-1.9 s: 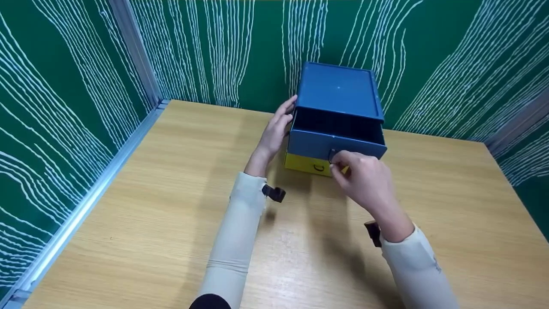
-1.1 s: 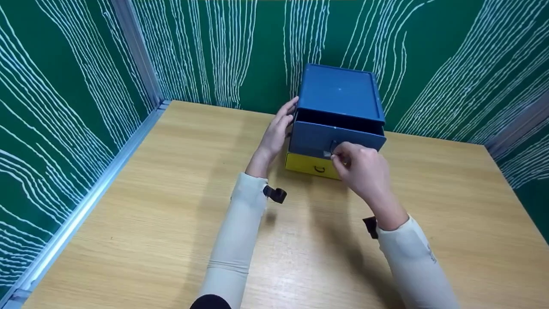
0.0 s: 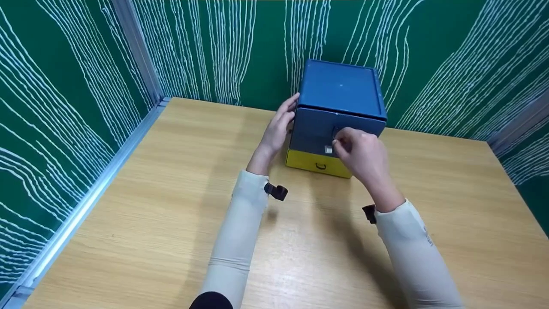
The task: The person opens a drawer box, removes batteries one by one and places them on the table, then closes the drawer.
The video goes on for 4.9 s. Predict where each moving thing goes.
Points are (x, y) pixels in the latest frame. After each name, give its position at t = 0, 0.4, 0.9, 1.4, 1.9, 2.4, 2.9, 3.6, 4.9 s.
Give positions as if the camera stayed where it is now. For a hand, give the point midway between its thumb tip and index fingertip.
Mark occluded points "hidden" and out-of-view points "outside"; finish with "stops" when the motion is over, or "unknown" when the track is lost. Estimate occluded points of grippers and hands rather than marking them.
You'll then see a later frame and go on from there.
left hand: (305, 102) (306, 101) (307, 102) (303, 98) (316, 90) (326, 81) (324, 90) stops
right hand: (347, 139) (347, 136) (347, 133) (350, 138) (338, 154) (338, 156) (338, 154) (334, 153) (335, 162)

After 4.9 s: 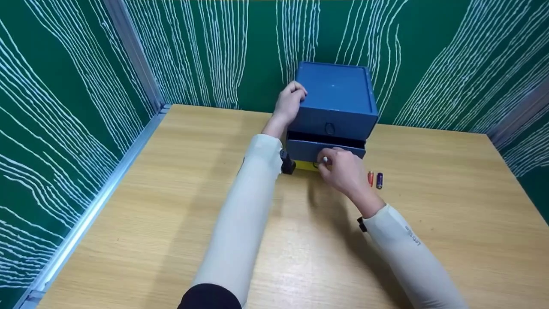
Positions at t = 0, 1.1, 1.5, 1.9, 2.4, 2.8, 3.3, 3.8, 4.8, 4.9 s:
blue drawer with white pull tab: (325, 148) (326, 155) (325, 156) (325, 158) (325, 159) (325, 159) (326, 160) (326, 161) (325, 166) (326, 167)
right hand: (330, 161) (331, 174) (332, 177) (332, 180) (332, 182) (336, 182) (335, 183) (335, 183) (335, 195) (335, 197)

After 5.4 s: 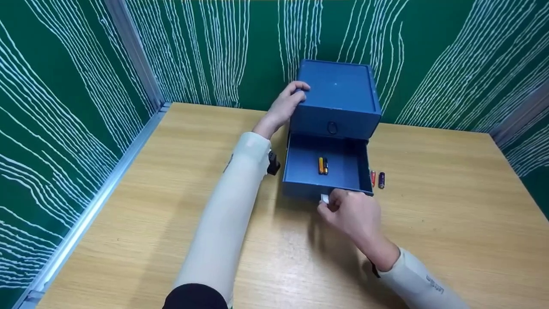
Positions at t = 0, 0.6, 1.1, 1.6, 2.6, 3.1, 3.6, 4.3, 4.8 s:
right hand: (337, 203) (334, 204) (342, 192) (338, 166) stops

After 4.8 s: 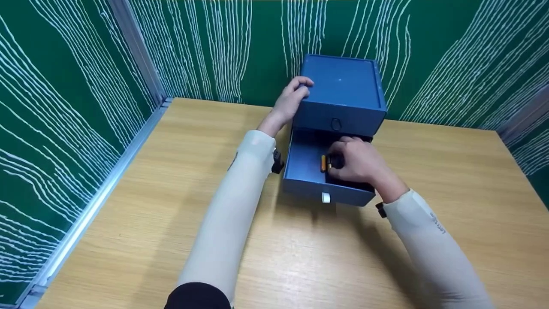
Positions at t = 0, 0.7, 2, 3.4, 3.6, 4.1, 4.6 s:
black and gold battery: (329, 162) (335, 158) (353, 155) (368, 154) (372, 153) (379, 152) (375, 158)
right hand: (340, 160) (346, 157) (364, 153) (379, 152) (383, 151) (390, 151) (385, 158)

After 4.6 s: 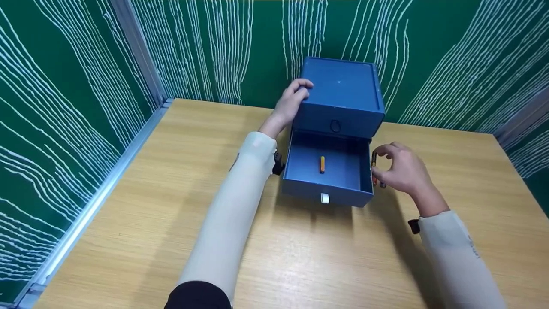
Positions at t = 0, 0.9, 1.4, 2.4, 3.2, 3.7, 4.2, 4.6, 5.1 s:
black and gold battery: (374, 160) (373, 169) (373, 171) hidden hidden hidden hidden hidden hidden
right hand: (384, 159) (384, 168) (382, 170) (383, 171) (377, 172) (376, 174) (378, 174) (377, 174) (384, 162)

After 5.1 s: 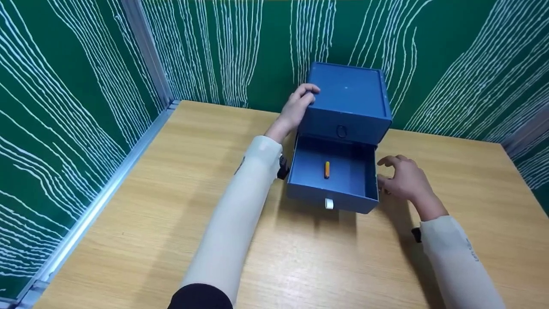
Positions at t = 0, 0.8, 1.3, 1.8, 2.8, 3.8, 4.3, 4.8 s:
right hand: (389, 168) (398, 156) (392, 151) (368, 152) (340, 166) stops

